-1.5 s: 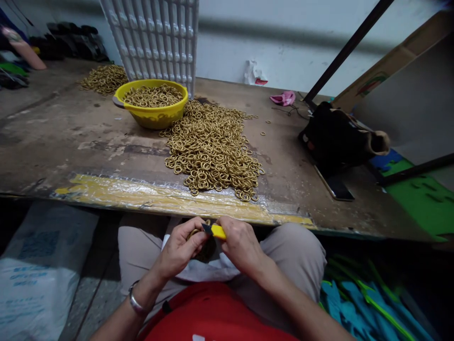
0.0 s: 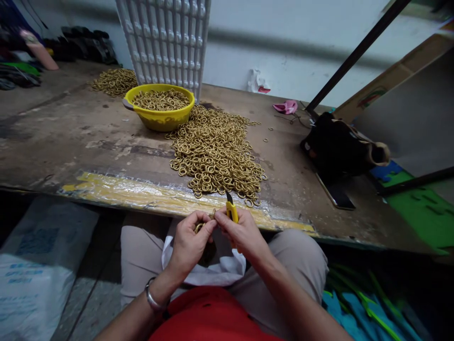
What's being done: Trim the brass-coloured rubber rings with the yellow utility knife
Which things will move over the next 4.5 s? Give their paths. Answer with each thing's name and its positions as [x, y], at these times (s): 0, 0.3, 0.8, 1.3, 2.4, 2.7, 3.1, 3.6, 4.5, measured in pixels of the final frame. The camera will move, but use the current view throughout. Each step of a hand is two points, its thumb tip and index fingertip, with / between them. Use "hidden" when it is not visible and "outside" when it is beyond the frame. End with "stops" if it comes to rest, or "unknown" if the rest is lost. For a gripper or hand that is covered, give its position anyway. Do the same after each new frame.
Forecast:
yellow utility knife: [232, 211] [236, 215] [237, 220] [240, 231] [238, 223] [246, 228] [248, 230] [243, 229] [236, 216]
small bunch of brass-coloured rings: [199, 227] [197, 227] [206, 240] [197, 234] [195, 239] [199, 247] [187, 257] [204, 259] [217, 271]
brass-coloured rubber ring: [213, 215] [213, 215] [213, 221] [214, 223] [216, 231] [220, 230] [219, 238] [217, 234] [216, 253]
left hand: [216, 221]/[210, 228] [214, 219]/[211, 223] [215, 224]/[213, 228] [215, 230]/[215, 233] [216, 240]/[211, 247] [219, 254]/[214, 255] [199, 237]/[197, 229] [218, 239]/[220, 246] [217, 266]/[211, 284]
right hand: [214, 211]/[219, 225] [219, 212]/[221, 226] [217, 219]/[215, 228] [225, 227]/[217, 227] [223, 224]/[222, 235] [226, 227]/[226, 228] [226, 234]/[224, 236] [222, 231]/[219, 234] [244, 223]/[237, 222]

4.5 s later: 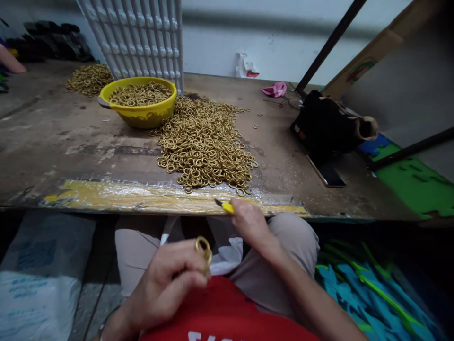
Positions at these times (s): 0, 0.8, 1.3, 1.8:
yellow utility knife: [228, 207] [257, 168] [286, 161] [267, 166]
left hand: [203, 261]/[199, 279] [216, 240]/[218, 246] [255, 181]/[255, 165] [247, 178]/[249, 168]
right hand: [236, 213]/[230, 213] [248, 156]/[248, 158] [281, 145]/[279, 147] [262, 149]/[259, 151]

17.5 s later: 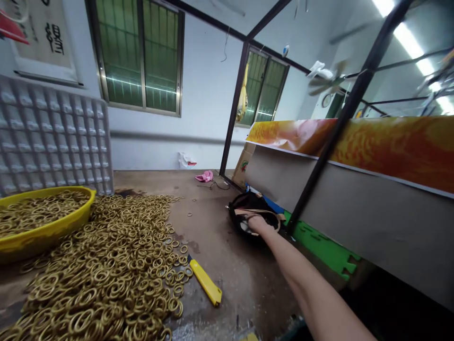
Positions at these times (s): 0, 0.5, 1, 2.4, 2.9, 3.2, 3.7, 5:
yellow utility knife: [204, 280] [204, 280] [204, 280] outside outside outside outside outside
black handbag with tan trim: [255, 215] [251, 223] [244, 235] stops

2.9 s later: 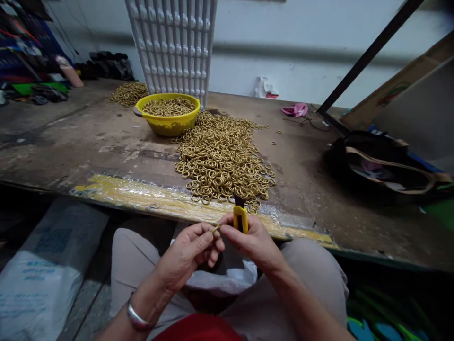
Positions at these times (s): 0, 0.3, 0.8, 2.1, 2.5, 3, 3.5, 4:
yellow utility knife: [240, 219] [232, 218] [229, 220] [199, 205] [217, 206] [208, 217] [198, 233] [202, 203]
brass-coloured rubber ring: [216, 229] [214, 229] [215, 236] [180, 248] [178, 242] hidden hidden hidden
brass-coloured rubber ring: hidden hidden hidden hidden [199, 217] [190, 231] [181, 227] [183, 243]
left hand: [214, 233]/[216, 239] [216, 236]/[216, 244] [214, 239]/[213, 250] [180, 240]/[186, 239] [188, 218]/[192, 216] [191, 236]/[195, 244] [181, 234]/[183, 240] [184, 248]/[178, 268]
right hand: [221, 228]/[220, 229] [213, 229]/[217, 229] [214, 225]/[216, 233] [211, 208]/[207, 209] [203, 217]/[208, 222] [193, 229]/[200, 237] [201, 236]/[201, 237] [207, 208]/[206, 209]

